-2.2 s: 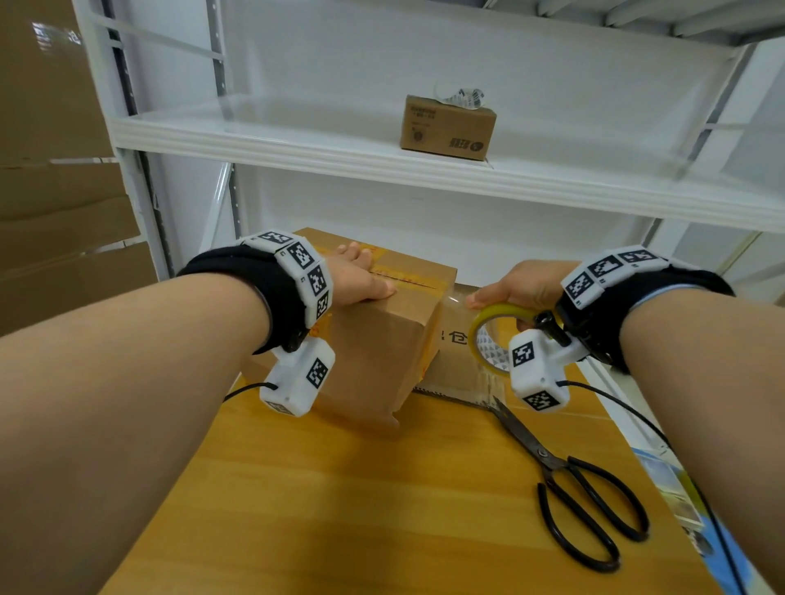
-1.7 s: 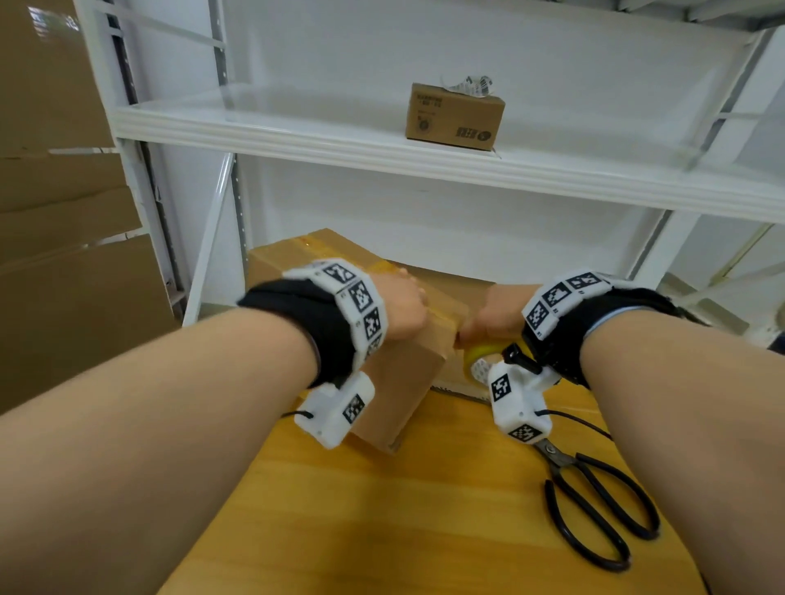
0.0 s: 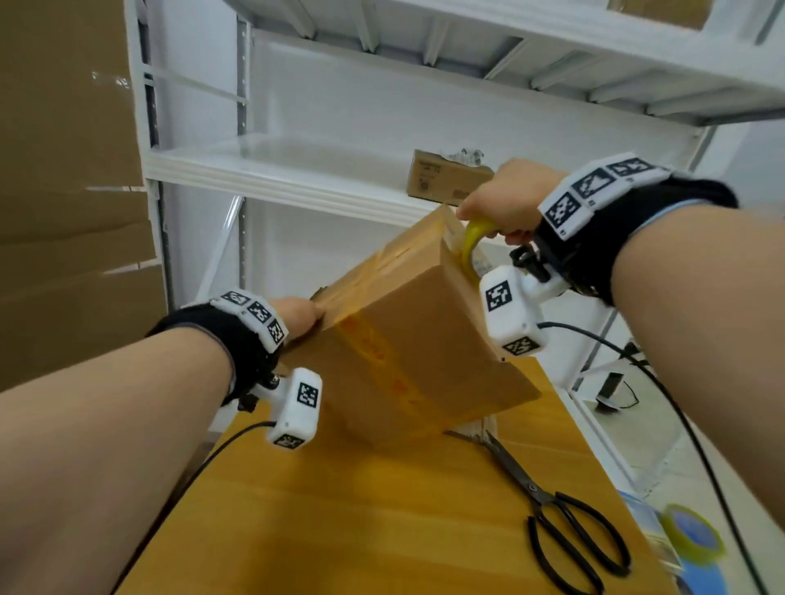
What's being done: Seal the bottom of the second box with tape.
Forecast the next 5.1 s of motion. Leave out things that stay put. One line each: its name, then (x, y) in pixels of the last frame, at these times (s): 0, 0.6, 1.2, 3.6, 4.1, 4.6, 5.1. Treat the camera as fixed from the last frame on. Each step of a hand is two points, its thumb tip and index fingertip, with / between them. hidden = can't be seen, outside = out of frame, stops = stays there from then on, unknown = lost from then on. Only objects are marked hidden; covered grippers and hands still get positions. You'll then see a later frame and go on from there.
taped cardboard box: (411, 331) (359, 358) (358, 365) (386, 377) stops
yellow tape roll: (480, 248) (388, 235) (344, 235) (393, 256) (399, 250) (395, 239) (390, 245)
black scissors: (552, 509) (552, 509) (552, 509) (552, 509) (552, 509) (540, 495) (444, 262)
left hand: (316, 299)/(303, 316) (357, 265)/(367, 247) (324, 280)/(323, 280) (392, 311)/(389, 268) (419, 293)/(388, 256) (401, 286)/(389, 261) (388, 294)/(400, 274)
right hand: (463, 208)/(483, 224) (357, 176)/(383, 201) (348, 178)/(372, 229) (505, 346)/(507, 337) unknown

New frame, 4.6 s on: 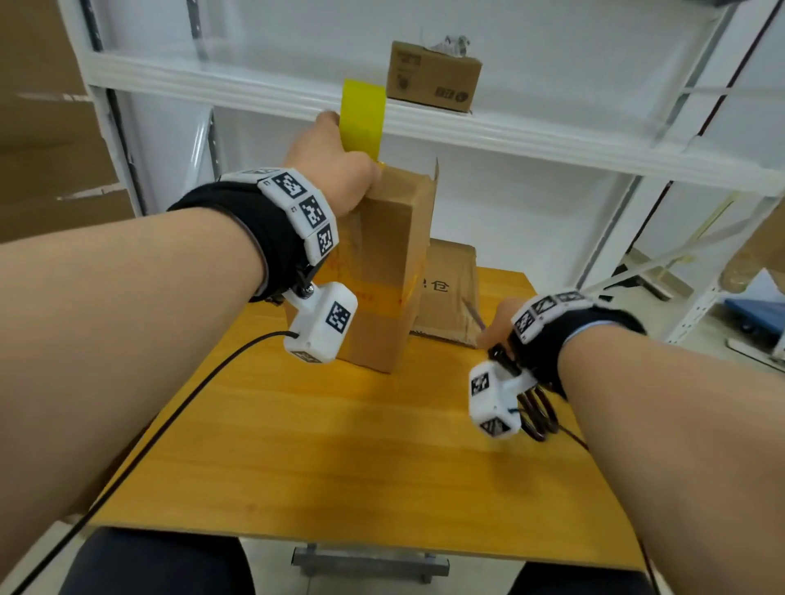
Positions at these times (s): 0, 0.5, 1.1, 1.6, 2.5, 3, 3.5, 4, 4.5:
taped cardboard box: (378, 270) (378, 270) (378, 270) (378, 270) (340, 275) (334, 273) (349, 260) stops
yellow tape roll: (362, 119) (357, 126) (361, 134) (351, 136) (346, 136) (357, 135) (374, 126) (358, 122) (356, 118)
black scissors: (521, 390) (421, 154) (407, 197) (395, 148) (385, 137) (398, 119) (428, 145) (454, 183) (447, 197)
left hand: (372, 174)/(358, 148) (357, 182)/(371, 162) (358, 187)/(366, 169) (343, 184)/(346, 154) (357, 189)/(355, 162) (355, 198)/(347, 127) (361, 169)/(362, 158) (364, 175)/(357, 146) (352, 151)/(341, 131)
right hand: (483, 345)/(492, 343) (399, 131)/(421, 146) (403, 184)/(422, 176) (396, 165)/(414, 163) (368, 152)/(369, 155) (379, 156)/(386, 158) (390, 167)/(421, 175) (415, 185)/(462, 199) (422, 215)/(466, 219)

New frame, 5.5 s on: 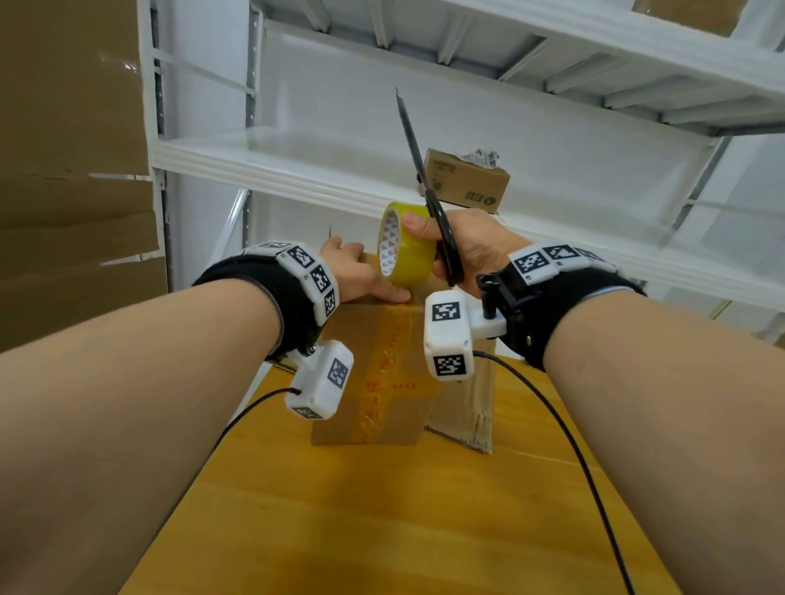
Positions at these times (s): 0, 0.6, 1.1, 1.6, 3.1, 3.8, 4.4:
yellow tape roll: (406, 244) (405, 226) (411, 227) (411, 225) (408, 224) (411, 226) (402, 221)
black scissors: (434, 209) (427, 206) (433, 205) (445, 210) (494, 299) stops
left hand: (418, 294)/(360, 254) (400, 303)/(373, 250) (409, 290)/(367, 246) (427, 266)/(420, 247) (403, 255)/(424, 242) (406, 254)/(426, 242) (401, 249)/(419, 237)
right hand: (391, 216)/(406, 237) (389, 222)/(403, 215) (398, 226)/(410, 217) (405, 235)/(409, 225) (465, 330)/(487, 308) (463, 327)/(491, 317) (454, 318)/(481, 308)

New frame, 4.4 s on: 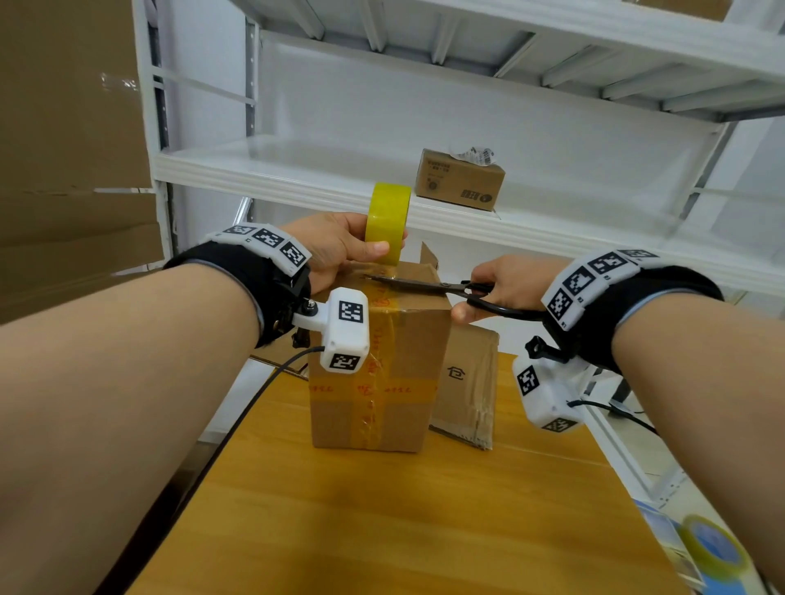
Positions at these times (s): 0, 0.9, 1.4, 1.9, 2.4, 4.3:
yellow tape roll: (388, 222) (378, 204) (390, 224) (392, 223) (376, 216) (379, 219)
black scissors: (466, 292) (493, 301) (450, 404) (455, 448) stops
left hand: (388, 249)/(405, 237) (389, 232)/(400, 218) (394, 247)/(408, 235) (398, 249)/(409, 233) (386, 241)/(397, 227) (390, 248)/(400, 231)
right hand: (442, 315)/(471, 305) (475, 323)/(508, 337) (461, 409)/(484, 418) (479, 359)/(486, 362) (378, 283)/(434, 257) (429, 255)/(430, 268)

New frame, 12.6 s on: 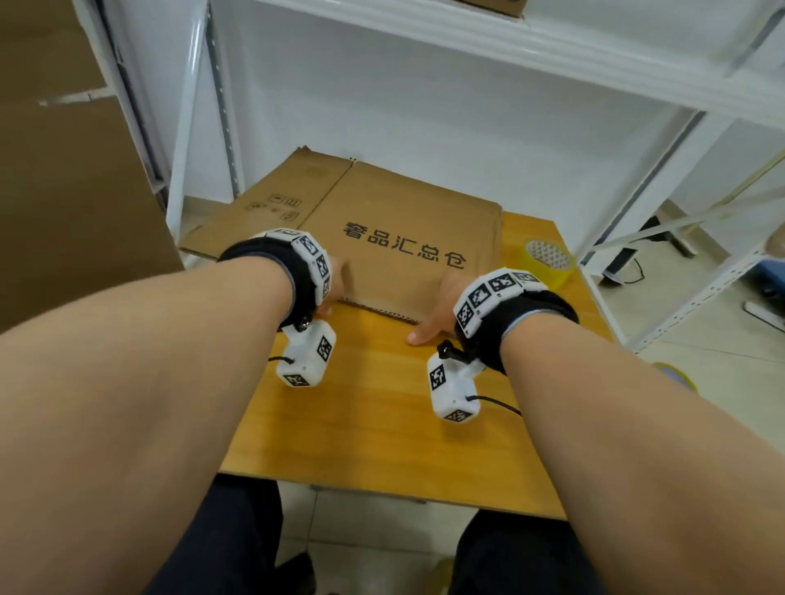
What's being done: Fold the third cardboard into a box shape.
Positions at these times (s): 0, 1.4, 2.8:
flat printed cardboard carton: (368, 233) (371, 175) (391, 137)
left hand: (328, 313)/(328, 279) (316, 164)/(347, 141) (305, 34)/(217, 15)
right hand: (389, 339)/(445, 319) (506, 182)/(566, 168) (480, 186)/(528, 143)

